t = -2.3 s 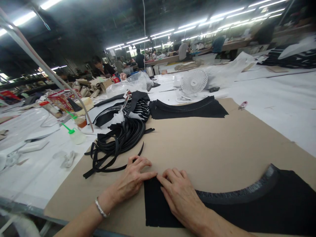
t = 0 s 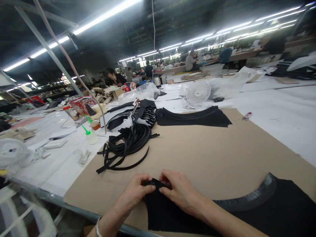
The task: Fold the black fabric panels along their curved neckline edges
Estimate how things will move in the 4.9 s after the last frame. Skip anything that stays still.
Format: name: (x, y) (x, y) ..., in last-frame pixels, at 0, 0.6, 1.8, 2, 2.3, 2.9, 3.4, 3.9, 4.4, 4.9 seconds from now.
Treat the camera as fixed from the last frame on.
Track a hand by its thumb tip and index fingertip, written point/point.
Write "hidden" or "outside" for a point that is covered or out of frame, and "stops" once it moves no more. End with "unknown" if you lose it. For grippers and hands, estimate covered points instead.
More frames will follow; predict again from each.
left hand: (156, 189)/(150, 188) (155, 189)/(151, 194) (155, 194)/(152, 202) (154, 195)/(152, 201) (154, 193)/(150, 197) (155, 194)/(150, 200) (154, 198)/(152, 197) (154, 198)/(151, 200) (151, 198)/(150, 185) (153, 192)/(154, 197)
right hand: (165, 189)/(162, 186) (159, 189)/(157, 187) (164, 184)/(163, 189) (164, 178)/(162, 183) (162, 186)/(155, 188) (159, 188)/(159, 197) (157, 189)/(161, 198) (157, 193)/(161, 199) (157, 192)/(163, 201) (159, 192)/(164, 201)

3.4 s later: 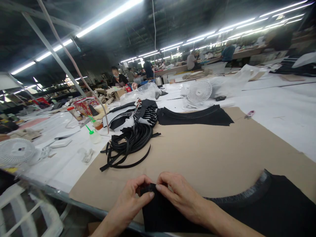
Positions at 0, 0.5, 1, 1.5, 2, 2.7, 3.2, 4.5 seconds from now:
black fabric panel with curved neckline: (230, 215) (229, 216) (229, 216) (231, 216) (232, 216) (235, 217) (234, 217) (219, 210)
left hand: (155, 193)/(153, 193) (155, 194)/(152, 196) (152, 193)/(151, 182) (154, 188)/(155, 192) (157, 190)/(157, 197) (160, 191)/(160, 200) (159, 180)/(154, 194) (150, 182)/(158, 182)
right hand: (158, 185)/(162, 194) (157, 189)/(162, 195) (158, 187)/(164, 196) (159, 188)/(165, 197) (159, 194)/(165, 198) (162, 190)/(167, 200) (165, 196)/(166, 198) (162, 185)/(161, 187)

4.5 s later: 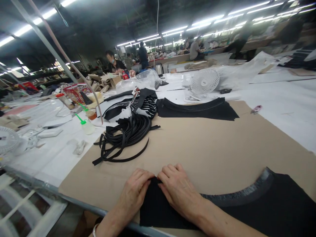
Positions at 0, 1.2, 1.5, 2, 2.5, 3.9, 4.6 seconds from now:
black fabric panel with curved neckline: (225, 214) (195, 217) (196, 217) (196, 216) stops
left hand: (148, 179)/(156, 179) (144, 194)/(153, 187) (144, 193)/(153, 186) (144, 194)/(153, 184) (146, 194)/(155, 184) (143, 192)/(152, 183) (140, 191)/(150, 181)
right hand: (161, 183)/(160, 184) (160, 177)/(160, 184) (158, 180)/(157, 186) (158, 178)/(159, 185) (159, 179)/(160, 185) (168, 181)/(150, 180) (170, 179)/(152, 178)

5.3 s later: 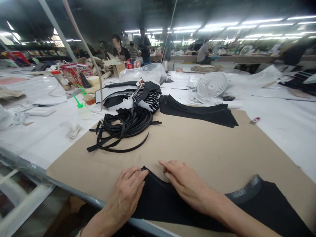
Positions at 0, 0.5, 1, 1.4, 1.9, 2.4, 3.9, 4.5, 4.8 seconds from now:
black fabric panel with curved neckline: (202, 212) (213, 214) (211, 216) (209, 217) (211, 218) (211, 218) (216, 223) (209, 222) (211, 222)
left hand: (141, 182)/(149, 174) (155, 184)/(165, 178) (159, 185)/(171, 189) (160, 184)/(173, 191) (164, 189)/(176, 190) (164, 194)/(176, 191) (165, 200)/(182, 189) (186, 204)/(197, 200) (186, 206)/(195, 205)
right hand: (167, 176)/(157, 168) (168, 190)/(167, 183) (177, 193)/(174, 191) (179, 195)/(176, 192) (183, 196)/(181, 200) (191, 197)/(187, 203) (199, 210)/(193, 206) (205, 209)/(199, 200) (209, 210)/(202, 201)

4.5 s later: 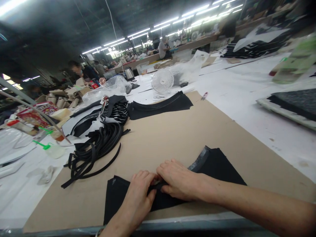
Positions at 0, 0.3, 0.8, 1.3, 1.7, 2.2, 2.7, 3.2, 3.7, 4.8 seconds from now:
black fabric panel with curved neckline: (170, 196) (170, 196) (171, 197) (172, 196) (171, 196) (171, 195) (172, 195) (176, 195) (178, 193) (171, 199)
left hand: (152, 191)/(161, 183) (151, 193)/(159, 189) (154, 189)/(168, 185) (156, 197)/(168, 184) (154, 199)/(169, 185) (159, 199)/(174, 183) (167, 205)/(168, 187) (175, 204)/(176, 185) (156, 207)/(157, 185) (172, 190)/(187, 183)
right hand: (165, 187)/(162, 182) (167, 187)/(163, 183) (171, 186)/(170, 190) (177, 183)/(178, 189) (185, 181)/(188, 186) (190, 183)/(189, 186) (189, 184)/(189, 186) (189, 185)/(189, 188) (189, 182)/(186, 188) (190, 188)/(189, 186)

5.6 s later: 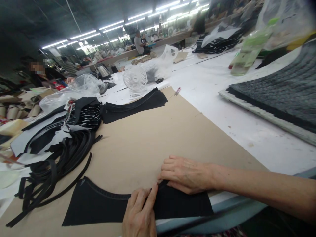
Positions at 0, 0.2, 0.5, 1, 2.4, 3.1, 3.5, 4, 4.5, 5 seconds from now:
black fabric panel with curved neckline: (137, 207) (137, 207) (136, 207) (137, 208) (140, 207) (143, 205) (144, 202) (143, 201) (135, 208) (137, 208)
left hand: (148, 204)/(157, 184) (149, 205)/(158, 186) (149, 202)/(159, 187) (150, 207)/(160, 186) (169, 191)/(176, 174) (170, 190)/(178, 171) (171, 189)/(182, 171) (173, 188)/(184, 171) (171, 204)/(176, 186) (138, 212)/(148, 194)
right hand: (169, 185)/(165, 184) (170, 184)/(172, 184) (172, 185)/(175, 186) (173, 187)/(176, 187) (182, 173)/(183, 176) (190, 170)/(186, 172) (193, 167)/(186, 168) (199, 163)/(184, 161) (190, 177)/(175, 171) (183, 190)/(165, 183)

